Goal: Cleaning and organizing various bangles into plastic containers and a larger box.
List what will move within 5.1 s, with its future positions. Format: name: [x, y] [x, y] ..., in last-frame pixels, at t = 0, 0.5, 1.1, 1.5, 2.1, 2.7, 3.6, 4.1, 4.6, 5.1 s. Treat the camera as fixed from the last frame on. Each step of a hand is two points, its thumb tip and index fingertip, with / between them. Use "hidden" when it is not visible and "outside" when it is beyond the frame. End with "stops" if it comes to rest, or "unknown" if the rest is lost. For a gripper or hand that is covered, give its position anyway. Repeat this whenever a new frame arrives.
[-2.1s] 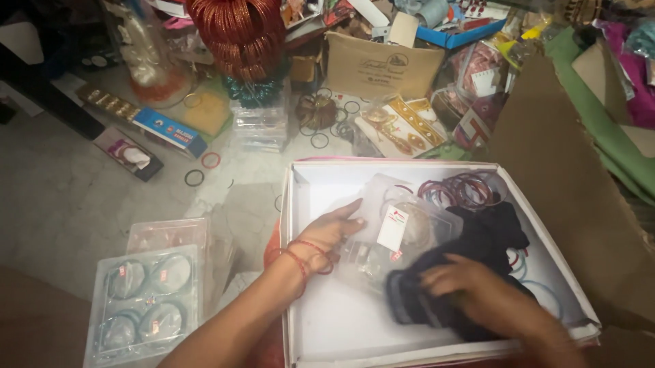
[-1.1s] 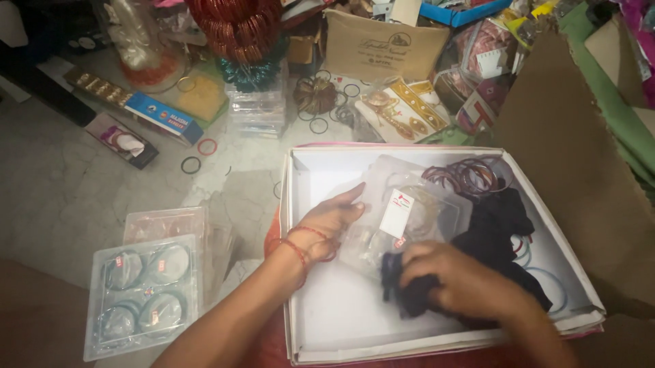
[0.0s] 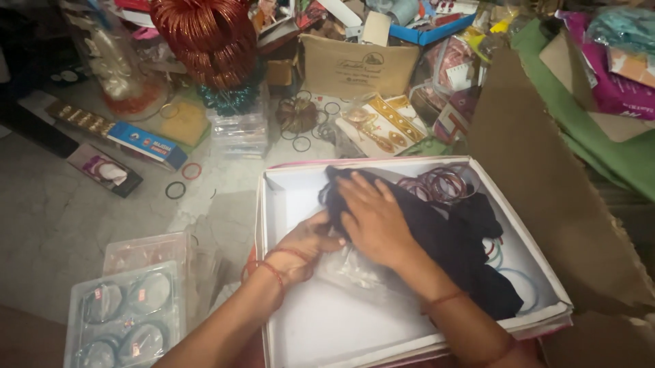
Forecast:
dark navy cloth: [440, 237] [444, 260] [449, 257] [450, 258] [433, 253] [443, 233] [455, 257] [458, 269] [477, 257] [474, 265]
clear hinged plastic container: [370, 250] [375, 229] [356, 181] [350, 206] [333, 219] [354, 228] [375, 259] [410, 216] [412, 208] [396, 204]
plastic-wrapped grey-green bangles: hidden [361, 254] [349, 215] [352, 204] [357, 186] [376, 212] [407, 254] [410, 241] [412, 227] [415, 212]
gold bangles: hidden hidden hidden [333, 194] [324, 215] [350, 235] [345, 259] [344, 246] [343, 234] [342, 222]
left hand: [342, 246]/[345, 211] [331, 239]/[332, 192] [308, 208]/[298, 172] [282, 176]/[337, 178] [263, 183]/[308, 172] [312, 212]/[338, 198] [323, 202]/[356, 195] [376, 258]/[406, 232] [373, 230]/[390, 197] [338, 122]/[341, 90]
right hand: [348, 216]/[342, 185] [424, 192]/[439, 174] [414, 233]/[438, 190] [447, 216]/[441, 197] [378, 291]/[361, 221] [372, 180]/[386, 151] [485, 192]/[469, 194] [475, 171]/[475, 167] [565, 196]/[532, 169] [538, 204]/[518, 191]

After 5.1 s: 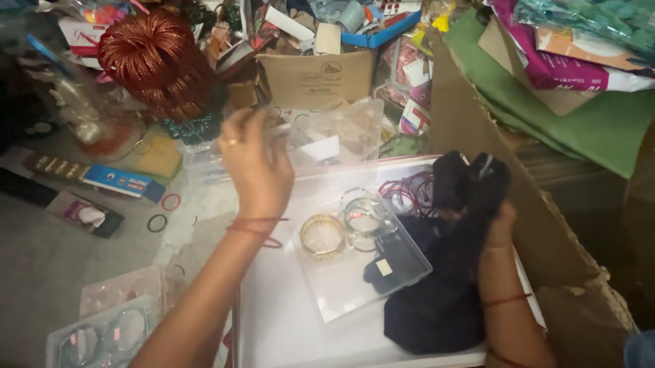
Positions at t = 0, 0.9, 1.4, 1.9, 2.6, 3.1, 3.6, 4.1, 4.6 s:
dark navy cloth: [450, 261] [426, 257] [428, 260] [415, 265] [404, 261] [403, 255] [413, 258] [407, 258] [408, 265]
clear hinged plastic container: [348, 215] [332, 214] stops
plastic-wrapped grey-green bangles: [368, 220] [363, 223] [366, 219] [362, 219] [348, 216] [338, 214] [334, 211] hidden hidden
left hand: [282, 144]/[277, 113] [357, 228]/[355, 201] [372, 245]/[372, 220] [387, 240]/[369, 209] [336, 189]/[358, 184] [326, 179]/[357, 190] [332, 185]/[348, 195] [351, 201]/[360, 201] [359, 211]/[376, 210]
right hand: [499, 193]/[479, 182] [453, 179]/[433, 175] [450, 191]/[434, 192] [375, 212]/[380, 193] [343, 226]/[347, 198] [393, 205]/[403, 188] [348, 240]/[361, 226] [356, 232]/[357, 201] [355, 232]/[363, 209]

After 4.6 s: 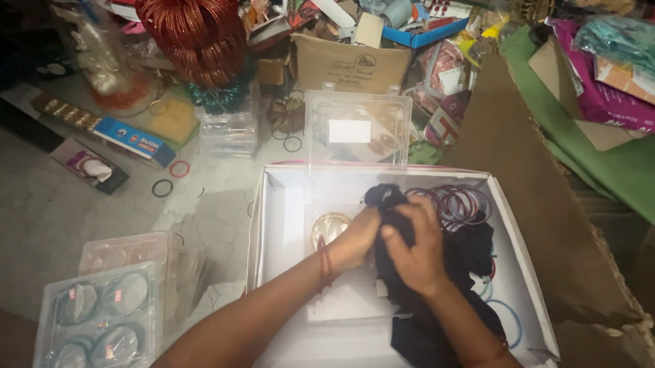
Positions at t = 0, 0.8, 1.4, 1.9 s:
plastic-wrapped grey-green bangles: hidden hidden [406, 217] [386, 229]
left hand: [385, 209]/[402, 211] [379, 193]/[395, 190] [386, 207]/[374, 207] [343, 274]/[357, 227]
right hand: [384, 231]/[396, 209] [384, 225]/[392, 196] [455, 203]/[465, 193] [483, 204]/[477, 191]

